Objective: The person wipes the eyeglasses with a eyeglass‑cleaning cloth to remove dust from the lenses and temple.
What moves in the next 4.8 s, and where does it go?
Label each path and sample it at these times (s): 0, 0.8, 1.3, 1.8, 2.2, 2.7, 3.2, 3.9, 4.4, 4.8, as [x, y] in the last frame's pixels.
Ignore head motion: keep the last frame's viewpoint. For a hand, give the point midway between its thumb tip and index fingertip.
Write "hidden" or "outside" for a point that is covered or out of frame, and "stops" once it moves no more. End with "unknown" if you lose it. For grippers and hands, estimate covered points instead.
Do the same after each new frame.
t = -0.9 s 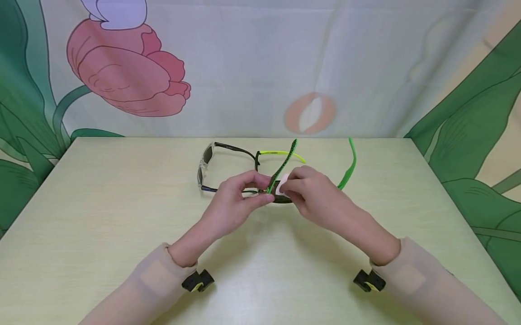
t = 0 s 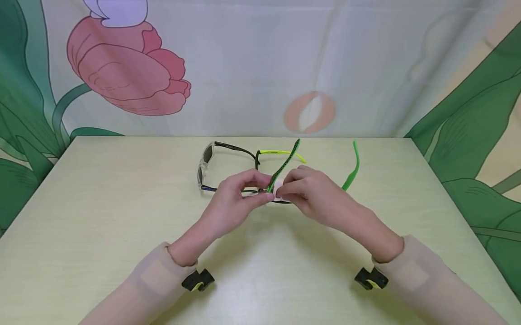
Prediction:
black sunglasses with green temples: [302, 191] [301, 192] [291, 186] [291, 187] [289, 188] [289, 187] [289, 189] [288, 188] [281, 182] [283, 184]
white eyeglass-cleaning cloth: [279, 189] [278, 188] [296, 176] [300, 177] [301, 176] [296, 178] [300, 178] [295, 180] [300, 177] [331, 161]
left hand: [267, 189] [265, 191] [257, 185] [258, 187] [257, 189] [258, 189] [258, 189] [257, 187] [251, 183] [249, 183]
right hand: [272, 195] [271, 195] [287, 178] [297, 185] [297, 183] [286, 183] [292, 180] [287, 181] [293, 177] [321, 151]

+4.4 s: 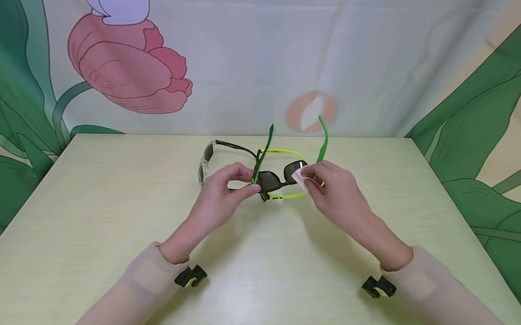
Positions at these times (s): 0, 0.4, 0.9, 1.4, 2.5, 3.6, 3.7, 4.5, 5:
black sunglasses with green temples: [282, 181] [284, 184] [287, 190] [286, 191] [273, 180] [253, 169] [252, 169] [243, 171] [248, 175]
white eyeglass-cleaning cloth: [301, 177] [333, 161] [335, 161] [325, 165] [320, 167] [299, 187] [299, 189] [322, 176] [287, 200]
left hand: [252, 183] [250, 183] [251, 183] [251, 181] [260, 181] [247, 160] [247, 160] [239, 160] [245, 165]
right hand: [294, 177] [322, 151] [322, 151] [313, 157] [310, 158] [292, 181] [292, 182] [310, 166] [283, 196]

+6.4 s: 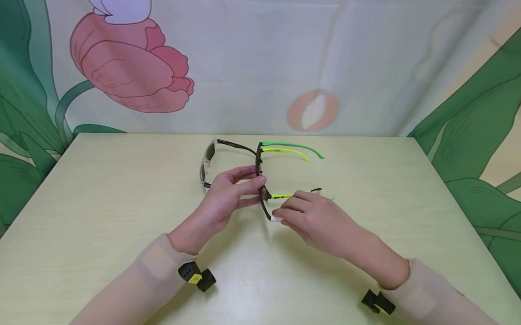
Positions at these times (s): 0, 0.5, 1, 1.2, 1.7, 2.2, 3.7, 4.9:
black sunglasses with green temples: [260, 183] [252, 180] [244, 180] [244, 179] [250, 181] [257, 183] [249, 181] [257, 189]
white eyeglass-cleaning cloth: [278, 218] [285, 215] [299, 210] [299, 209] [288, 214] [278, 217] [292, 211] [302, 184]
left hand: [256, 172] [250, 170] [242, 170] [243, 169] [248, 171] [254, 171] [247, 172] [254, 179]
right hand: [270, 213] [277, 211] [291, 205] [291, 205] [280, 209] [272, 212] [283, 206] [287, 185]

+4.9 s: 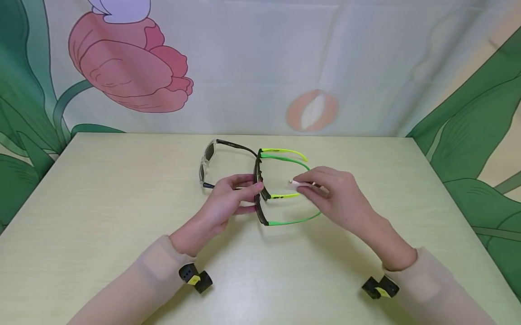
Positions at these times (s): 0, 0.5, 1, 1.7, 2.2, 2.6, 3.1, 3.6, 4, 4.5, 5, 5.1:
black sunglasses with green temples: [256, 190] [259, 196] [262, 196] [270, 201] [278, 209] [275, 207] [266, 194] [263, 193] [267, 198] [273, 205] [268, 199] [266, 197]
white eyeglass-cleaning cloth: [301, 184] [316, 166] [316, 169] [312, 177] [303, 176] [304, 175] [317, 173] [316, 172] [309, 173] [302, 172] [309, 173] [311, 173]
left hand: [254, 179] [257, 183] [258, 184] [268, 189] [276, 197] [273, 194] [263, 182] [260, 181] [266, 185] [272, 191] [266, 185] [265, 184]
right hand: [286, 186] [305, 166] [303, 170] [298, 177] [289, 177] [291, 177] [303, 174] [303, 173] [295, 173] [288, 173] [295, 173] [297, 173]

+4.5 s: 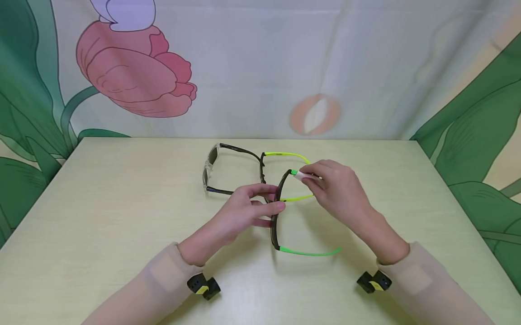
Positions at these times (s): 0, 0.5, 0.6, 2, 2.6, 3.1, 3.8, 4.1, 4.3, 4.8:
black sunglasses with green temples: [276, 209] [271, 202] [269, 200] [254, 185] [260, 187] [267, 186] [305, 165] [317, 160] stops
white eyeglass-cleaning cloth: [304, 175] [312, 177] [314, 177] [296, 212] [292, 222] [299, 218] [331, 191] [341, 183] stops
left hand: [275, 194] [269, 188] [267, 187] [251, 174] [256, 176] [258, 177] [262, 193] [263, 198] [265, 204] [265, 212]
right hand: [291, 176] [298, 176] [299, 176] [285, 211] [282, 218] [288, 214] [314, 190] [322, 184] stops

